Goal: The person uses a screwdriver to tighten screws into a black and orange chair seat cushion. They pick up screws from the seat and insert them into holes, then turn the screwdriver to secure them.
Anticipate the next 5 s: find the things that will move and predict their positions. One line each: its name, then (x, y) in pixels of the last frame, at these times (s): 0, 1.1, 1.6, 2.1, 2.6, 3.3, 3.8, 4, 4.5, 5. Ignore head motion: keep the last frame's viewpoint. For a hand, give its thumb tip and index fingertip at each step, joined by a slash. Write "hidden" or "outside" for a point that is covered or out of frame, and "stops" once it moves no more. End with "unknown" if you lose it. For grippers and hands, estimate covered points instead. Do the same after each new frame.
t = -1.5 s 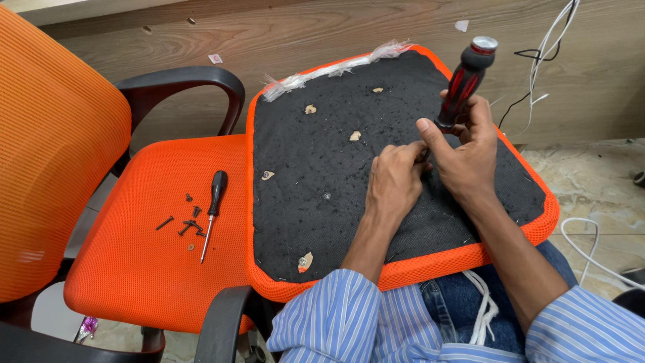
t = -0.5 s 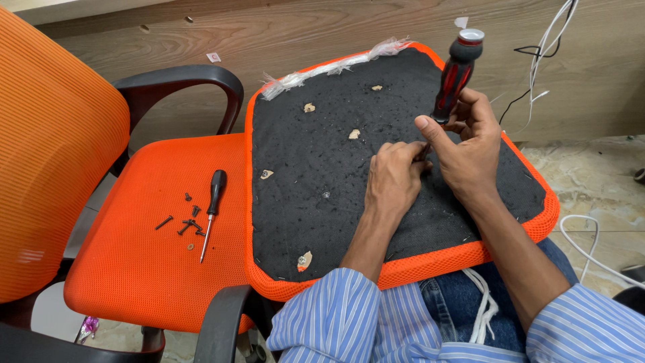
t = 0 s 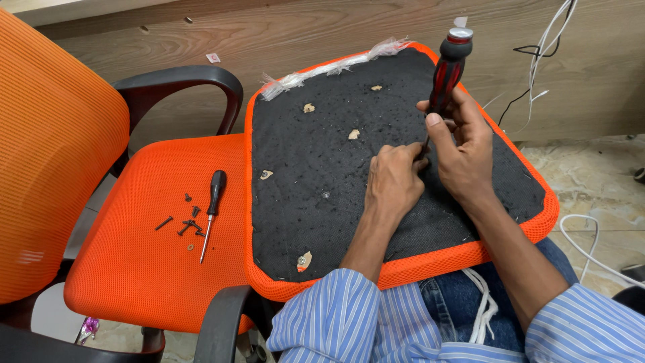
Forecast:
large red and black screwdriver: (442, 88) (444, 93) (447, 87) (456, 92) (447, 89) (452, 87) (433, 83) (455, 85) (457, 88) (442, 88)
right hand: (430, 117)/(438, 86) (417, 125)/(442, 92) (436, 118)/(445, 82) (427, 117)/(439, 92) (417, 121)/(442, 93) (427, 116)/(442, 87) (435, 113)/(444, 82) (431, 116)/(443, 83) (426, 119)/(442, 87) (414, 123)/(440, 96)

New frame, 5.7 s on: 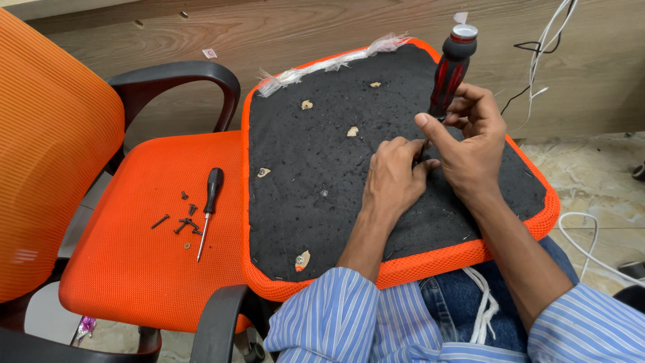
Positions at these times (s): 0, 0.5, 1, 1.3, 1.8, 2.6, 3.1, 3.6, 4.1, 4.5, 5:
large red and black screwdriver: (445, 86) (446, 82) (462, 85) (444, 81) (450, 88) (470, 95) (449, 90) (439, 80) (442, 89) (445, 87) (451, 89)
right hand: (421, 118)/(447, 90) (441, 116)/(446, 79) (425, 114)/(445, 89) (444, 105)/(446, 75) (429, 117)/(441, 90) (430, 121)/(447, 82) (424, 118)/(451, 94) (431, 112)/(446, 76) (433, 118)/(442, 90) (429, 118)/(449, 91) (437, 119)/(441, 86)

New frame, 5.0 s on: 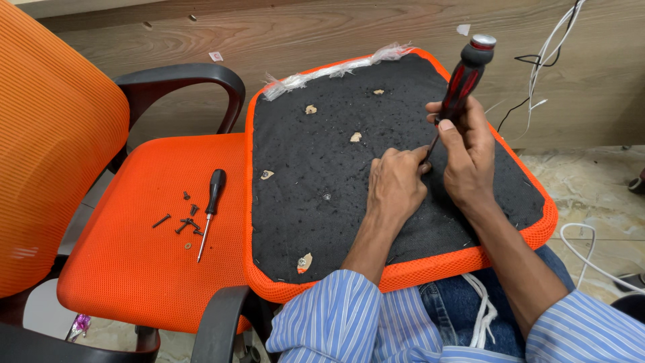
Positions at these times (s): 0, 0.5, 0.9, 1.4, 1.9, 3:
right hand: (442, 123)/(447, 91) (430, 126)/(445, 94) (429, 124)/(453, 96) (437, 125)/(442, 90) stops

